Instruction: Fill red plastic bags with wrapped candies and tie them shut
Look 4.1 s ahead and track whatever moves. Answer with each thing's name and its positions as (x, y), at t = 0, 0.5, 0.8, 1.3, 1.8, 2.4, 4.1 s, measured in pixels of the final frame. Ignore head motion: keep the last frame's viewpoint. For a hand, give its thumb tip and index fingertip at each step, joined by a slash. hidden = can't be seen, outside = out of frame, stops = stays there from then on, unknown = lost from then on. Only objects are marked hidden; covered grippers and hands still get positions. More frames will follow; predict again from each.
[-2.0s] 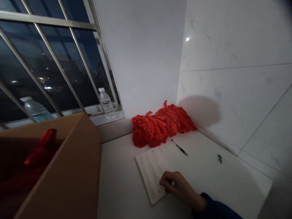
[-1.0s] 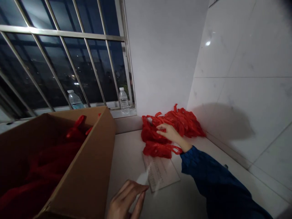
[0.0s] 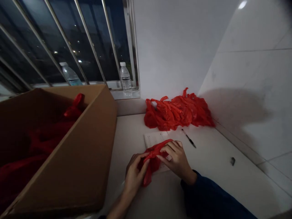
red plastic bag of candies: (153, 158) (152, 161) (151, 159) (151, 162) (152, 162) (153, 160) (167, 163)
left hand: (148, 160)/(149, 155) (146, 160)/(148, 159) (138, 154)/(139, 157) (141, 158)/(142, 150) (147, 162)/(148, 161) (135, 153)/(135, 152) (157, 179)/(162, 165)
right hand: (158, 155)/(160, 152) (155, 157)/(157, 160) (166, 149)/(167, 153) (158, 157)/(158, 151) (158, 157)/(156, 158) (172, 148)/(171, 149) (167, 179)/(162, 147)

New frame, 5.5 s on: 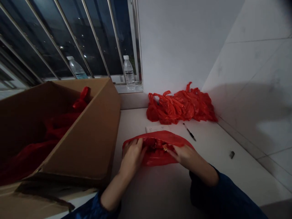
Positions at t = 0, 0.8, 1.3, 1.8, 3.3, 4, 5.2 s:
red plastic bag of candies: (157, 149) (155, 151) (157, 146) (160, 146) (155, 142) (159, 147) (156, 150)
left hand: (144, 148)/(145, 145) (130, 167)/(131, 153) (127, 124)/(120, 117) (154, 123)/(156, 115) (140, 119)/(141, 116) (158, 142)/(155, 129) (157, 144)/(156, 134)
right hand: (168, 150)/(166, 149) (173, 141)/(176, 130) (192, 124)/(192, 125) (159, 130)/(161, 111) (183, 146)/(188, 150) (157, 151)/(160, 127) (155, 152)/(156, 135)

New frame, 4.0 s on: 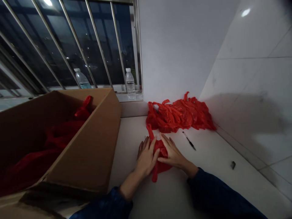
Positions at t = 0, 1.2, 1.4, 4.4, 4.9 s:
left hand: (159, 151)/(156, 137) (158, 153)/(156, 143) (157, 153)/(156, 144) unknown
right hand: (158, 160)/(161, 135) (156, 162)/(156, 144) (155, 162)/(156, 143) (163, 139)/(162, 141) (150, 125)/(150, 120)

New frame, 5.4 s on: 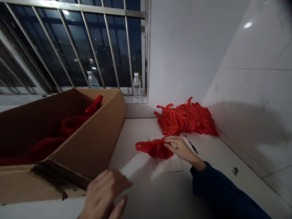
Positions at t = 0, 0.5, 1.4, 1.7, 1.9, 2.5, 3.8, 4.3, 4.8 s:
red plastic bag of candies: (157, 148) (163, 153) (168, 148) (169, 147) (167, 146) (164, 156) hidden (171, 170) (168, 163)
left hand: (125, 193)/(130, 185) (158, 149)/(159, 150) (149, 143)/(149, 142) (154, 144)/(148, 135) (154, 143)/(152, 144) (151, 153)/(144, 137) unknown
right hand: (165, 143)/(163, 144) (167, 149)/(169, 149) (184, 139)/(183, 142) (189, 142)/(190, 135) (173, 155)/(170, 147) (170, 158)/(168, 155) unknown

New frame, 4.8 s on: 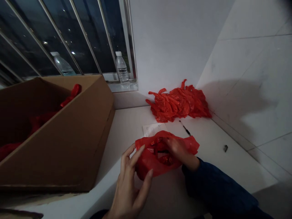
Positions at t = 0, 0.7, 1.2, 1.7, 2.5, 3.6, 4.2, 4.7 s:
red plastic bag of candies: (161, 155) (162, 158) (161, 157) (162, 155) (164, 152) (162, 152) (163, 153) (164, 150)
red and white wrapped candy: hidden hidden hidden hidden (158, 145) (170, 152) hidden hidden
left hand: (146, 170)/(144, 148) (141, 171)/(138, 151) (143, 171)/(140, 151) (147, 167)/(143, 147) (150, 147)/(149, 153) (141, 162)/(144, 149) (136, 158)/(137, 147) (133, 152)/(132, 138)
right hand: (164, 139)/(160, 143) (167, 156)/(169, 159) unknown

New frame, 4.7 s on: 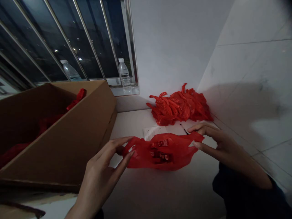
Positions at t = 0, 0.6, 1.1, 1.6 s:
red plastic bag of candies: (162, 153) (155, 136) (157, 140) (156, 142)
left hand: (132, 154)/(132, 140) (129, 116)/(124, 107) (154, 134)/(142, 108) (150, 126)/(153, 117)
right hand: (194, 144)/(196, 142) (165, 116)/(168, 103) (154, 118)/(147, 119) (157, 131)/(155, 132)

